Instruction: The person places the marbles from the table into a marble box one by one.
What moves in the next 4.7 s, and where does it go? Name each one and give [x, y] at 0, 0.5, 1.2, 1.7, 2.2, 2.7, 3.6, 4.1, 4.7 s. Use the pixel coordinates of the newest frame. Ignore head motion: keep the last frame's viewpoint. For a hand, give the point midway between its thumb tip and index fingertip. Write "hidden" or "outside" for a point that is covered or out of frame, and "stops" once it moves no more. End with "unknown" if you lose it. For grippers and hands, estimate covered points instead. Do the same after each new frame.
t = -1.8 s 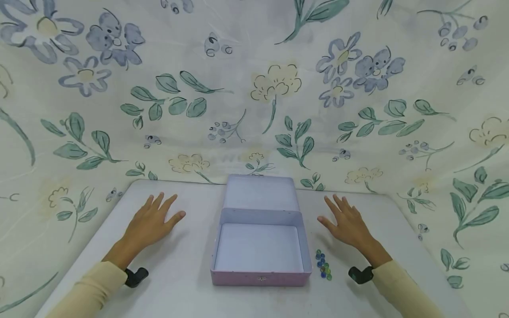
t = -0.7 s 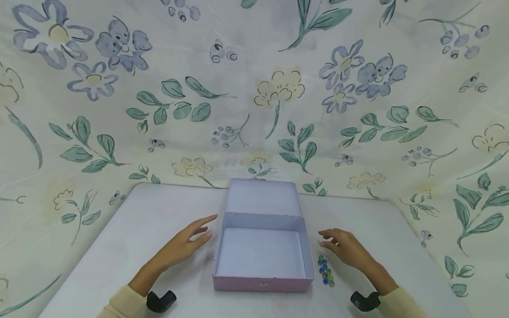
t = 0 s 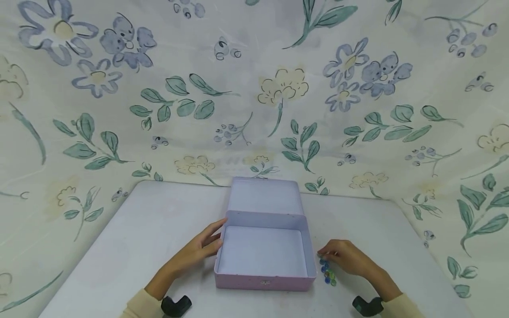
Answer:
teal green glass marble: [322, 257] [322, 255] [323, 253] [324, 236] [306, 224] [279, 222] [255, 237] [253, 246] [251, 245]
right hand: [307, 254] [306, 257] [310, 252] [309, 235] [291, 225] [265, 222] [242, 236] [240, 245] [239, 243]

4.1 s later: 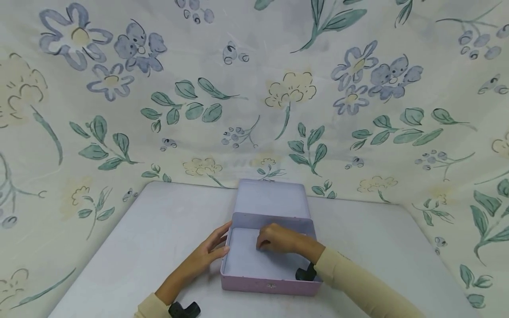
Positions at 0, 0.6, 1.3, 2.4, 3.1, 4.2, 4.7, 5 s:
blue glass marble: hidden hidden hidden hidden hidden [332, 238] [317, 227] [303, 225]
right hand: [246, 247] [245, 245] [270, 224] [303, 254] [302, 258] [317, 237] [300, 225] [287, 223]

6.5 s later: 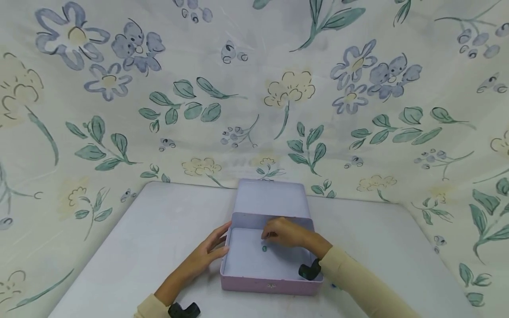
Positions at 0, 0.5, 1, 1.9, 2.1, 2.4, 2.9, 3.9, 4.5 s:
right hand: [252, 239] [254, 241] [254, 236] [294, 221] [308, 227] [320, 238] [319, 253] [316, 262] [318, 254]

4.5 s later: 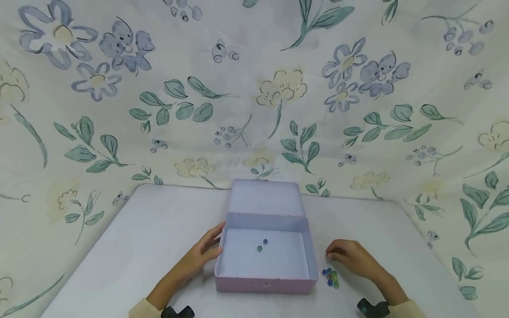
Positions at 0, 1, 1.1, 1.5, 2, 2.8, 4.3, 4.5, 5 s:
deep blue glass marble: [328, 258] [288, 227] [284, 227] [265, 228] [258, 228] [256, 242] stops
right hand: [313, 253] [274, 229] [269, 229] [251, 232] [243, 231] [243, 242] [253, 227] [270, 222] [308, 233]

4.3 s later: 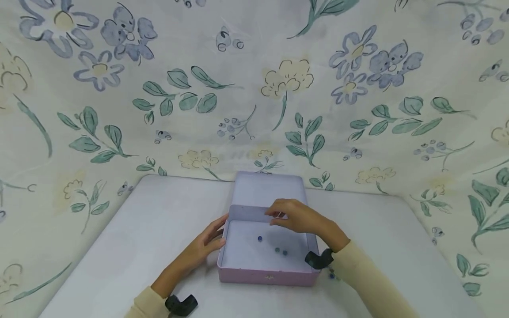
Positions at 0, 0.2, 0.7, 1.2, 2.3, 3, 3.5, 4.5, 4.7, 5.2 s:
green glass marble: hidden hidden [337, 266] [337, 266] [337, 267] [343, 260] [339, 247] [295, 217] [288, 217] [274, 215]
right hand: [256, 220] [273, 216] [311, 227] [321, 242] [322, 264] [327, 257] [324, 245] [281, 218] [276, 217] [261, 216]

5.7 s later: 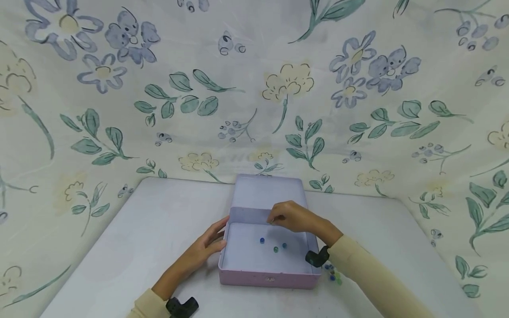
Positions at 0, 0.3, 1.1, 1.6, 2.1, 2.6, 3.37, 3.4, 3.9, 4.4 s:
green glass marble: [271, 223] [268, 230] [269, 236] [268, 236] [273, 239] stops
right hand: [257, 223] [255, 230] [255, 235] [254, 235] [254, 227] [270, 218] [309, 233] [310, 234] [317, 253] [316, 263]

